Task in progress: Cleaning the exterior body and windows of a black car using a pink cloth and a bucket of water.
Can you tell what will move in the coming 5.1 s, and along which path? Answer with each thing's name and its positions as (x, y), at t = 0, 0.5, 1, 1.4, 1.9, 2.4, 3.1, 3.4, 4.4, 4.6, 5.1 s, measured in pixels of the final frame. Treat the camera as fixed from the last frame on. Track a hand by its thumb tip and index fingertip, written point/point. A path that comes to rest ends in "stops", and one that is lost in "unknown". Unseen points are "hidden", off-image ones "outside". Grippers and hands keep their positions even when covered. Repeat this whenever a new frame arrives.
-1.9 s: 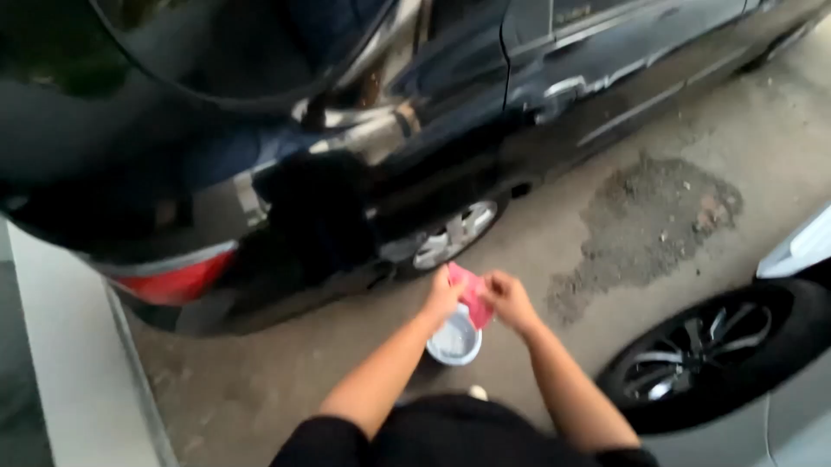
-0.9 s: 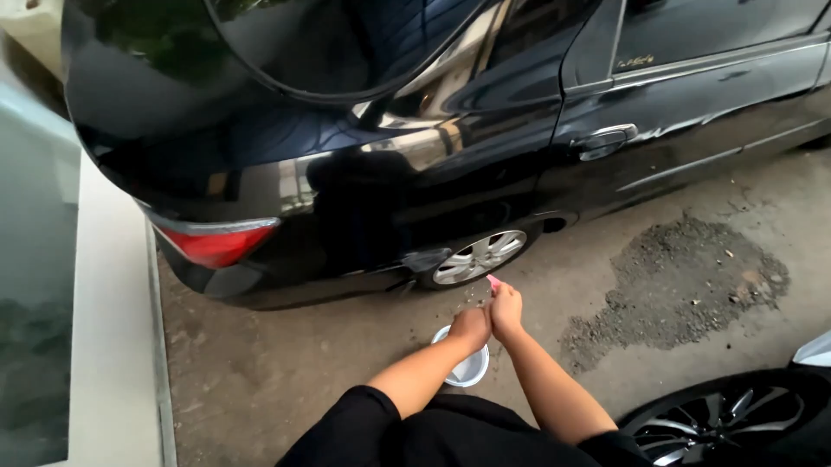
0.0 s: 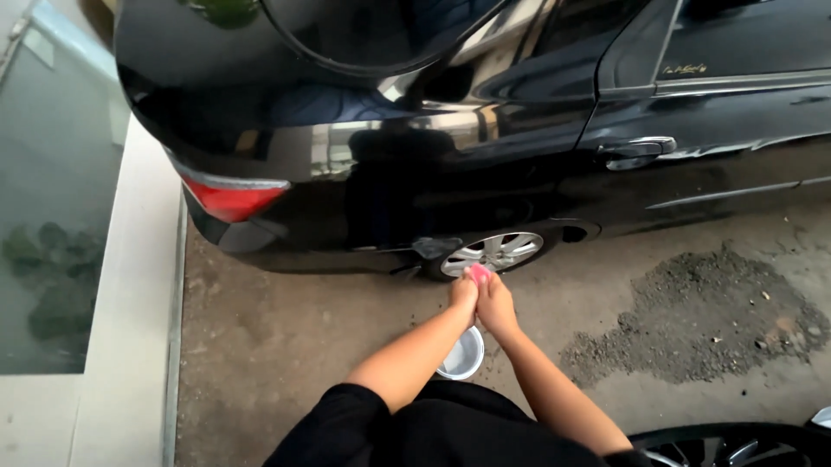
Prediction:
pink cloth: (479, 275) (498, 254) (518, 139) (487, 44) (380, 98) (412, 77) outside (495, 28) (521, 62) (415, 87) (340, 85)
left hand: (467, 264)/(482, 277) (465, 258)/(466, 274) (452, 195)/(453, 192) (397, 128)/(413, 132) (324, 92)/(340, 103) (333, 84)/(345, 94) (381, 66)/(382, 29) (439, 41)/outside (464, 55)/(461, 8) (423, 70)/(421, 28) (350, 76)/(328, 34)
right hand: (479, 277)/(477, 274) (507, 242)/(503, 250) (521, 126)/(521, 121) (469, 46)/(490, 5) (356, 125)/(354, 99) (379, 97)/(394, 74) outside (465, 57)/(471, 25) (489, 64)/(520, 51) (403, 97)/(410, 64) (334, 122)/(324, 88)

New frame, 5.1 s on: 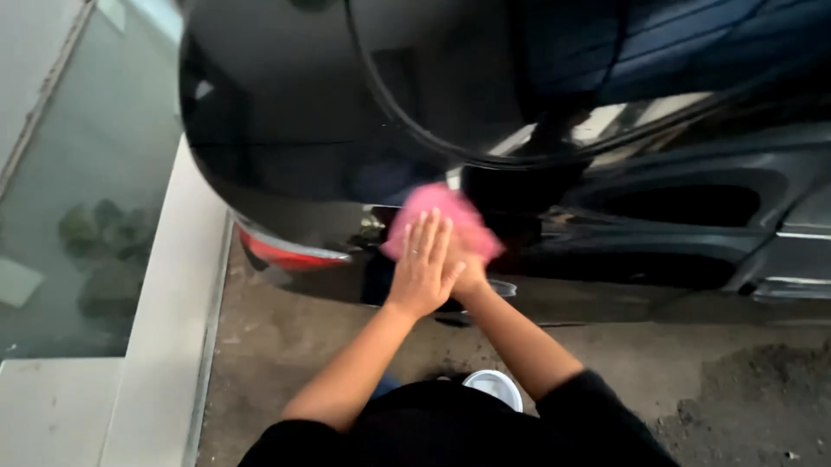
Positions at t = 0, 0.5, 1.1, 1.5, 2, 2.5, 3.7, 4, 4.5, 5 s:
pink cloth: (441, 224) (370, 191) (363, 172) (392, 239) (357, 236) (532, 271) (671, 304) (568, 341) (634, 335) (572, 331)
left hand: (462, 263)/(444, 219) (358, 272)/(324, 235) (334, 274)/(306, 235) (322, 263)/(303, 226) (341, 259)/(328, 220) (422, 289)/(421, 249) (518, 362)/(537, 332) (512, 366)/(528, 339) (481, 353)/(495, 338) (442, 356)/(456, 342)
right hand: (429, 263)/(424, 229) (336, 205)/(340, 165) (317, 186)/(325, 139) (370, 278)/(359, 236) (329, 277)/(320, 242) (493, 265)/(536, 255) (652, 279)/(706, 281) (573, 332)/(586, 329) (657, 334)/(670, 319) (551, 323)/(596, 333)

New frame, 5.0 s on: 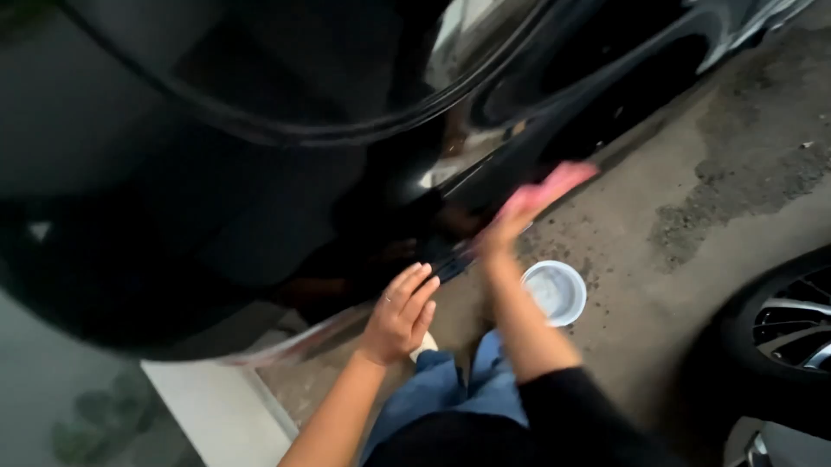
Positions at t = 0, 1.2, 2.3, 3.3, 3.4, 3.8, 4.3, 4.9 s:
pink cloth: (543, 195) (220, 335) (302, 367) (234, 91) (210, 123) (203, 11) (195, 70) (116, 58)
left hand: (431, 302)/(435, 280) (251, 414)/(213, 412) (240, 437)/(209, 424) (218, 231)/(179, 214) (214, 217)/(172, 199) (177, 182)/(139, 167) (124, 142)/(83, 130) (119, 132)/(73, 123)
right hand: (518, 200)/(567, 182) (229, 379)/(169, 382) (299, 354)/(272, 370) (183, 124)/(151, 77) (191, 159)/(141, 122) (161, 55)/outside (197, 117)/(172, 103) (120, 115)/(82, 91)

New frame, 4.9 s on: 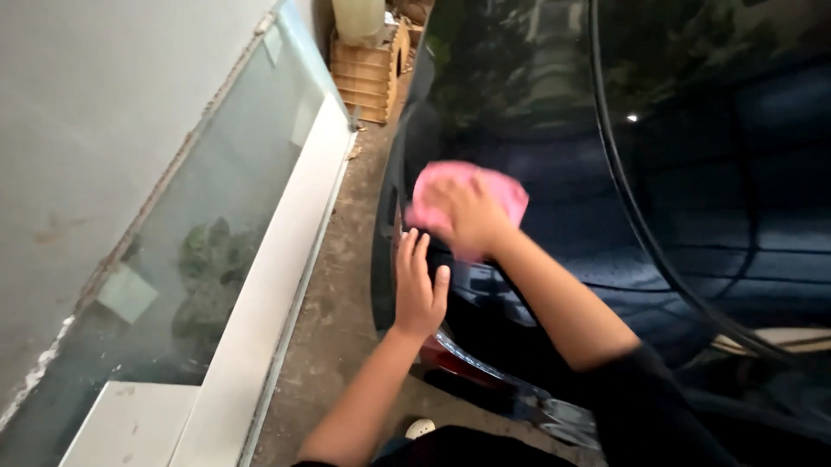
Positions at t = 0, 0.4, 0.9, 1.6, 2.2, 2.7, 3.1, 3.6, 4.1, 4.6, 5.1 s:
pink cloth: (467, 204) (579, 178) (491, 228) (506, 200) (503, 234) (776, 252) (689, 248) (824, 142) outside (677, 233) outside
left hand: (444, 268)/(424, 236) (460, 271)/(445, 238) (448, 219)/(437, 187) (481, 198)/(474, 169) (495, 192)/(505, 167) (566, 234)/(585, 200) (631, 244)/(653, 204) (639, 233)/(648, 191) (639, 224)/(648, 186) (656, 228)/(673, 186) (741, 199)/(755, 145)
right hand: (433, 230)/(426, 196) (539, 172)/(558, 137) (469, 262)/(456, 223) (478, 230)/(466, 198) (465, 246)/(474, 212) (746, 215)/(776, 226) (634, 256)/(659, 226) (744, 125)/(780, 107) (784, 243)/outside (629, 244)/(658, 200) outside

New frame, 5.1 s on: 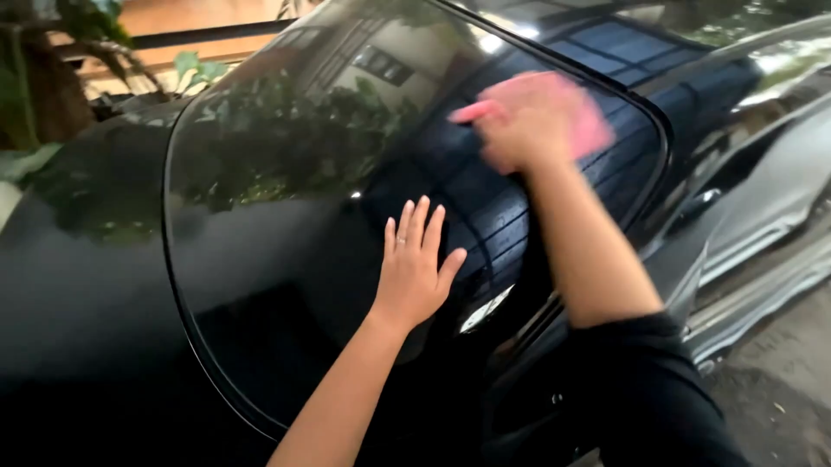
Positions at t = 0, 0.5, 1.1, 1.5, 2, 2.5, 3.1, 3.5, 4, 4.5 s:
pink cloth: (539, 117) (485, 128) (281, 221) (407, 99) (235, 203) (332, 129) (420, 57) (262, 198) (442, 111) (410, 335)
left hand: (462, 254)/(438, 209) (355, 235)/(328, 203) (244, 232)/(227, 211) (230, 248)/(213, 231) (214, 250)/(191, 240) (208, 243)/(196, 229) (282, 205)/(261, 194) (261, 221)/(242, 212) (282, 274)/(271, 256) (349, 368)/(335, 331)
right hand: (483, 129)/(504, 122) (461, 170)/(451, 116) (260, 277)/(239, 261) (384, 136)/(385, 95) (204, 239)/(226, 223) (297, 151)/(307, 122) (378, 62)/(403, 33) (237, 233)/(233, 219) (406, 132)/(424, 94) (382, 368)/(377, 328)

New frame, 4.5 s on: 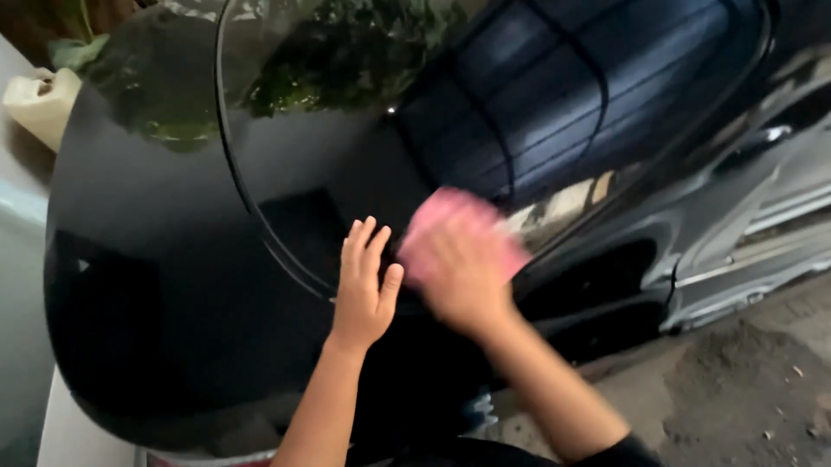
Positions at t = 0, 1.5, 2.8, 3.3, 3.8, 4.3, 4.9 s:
pink cloth: (460, 243) (476, 317) (611, 244) (674, 225) (718, 83) (704, 62) (775, 7)
left hand: (398, 266)/(384, 230) (447, 381)/(444, 341) (576, 282)/(579, 243) (587, 282)/(589, 245) (649, 225)/(647, 186) (703, 166)/(687, 128) (709, 140)/(693, 99)
right hand: (428, 272)/(426, 232) (456, 318)/(490, 287) (596, 241)/(629, 227) (678, 209)/(701, 191) (688, 102)/(702, 50) (658, 119)/(662, 63) (728, 16)/outside

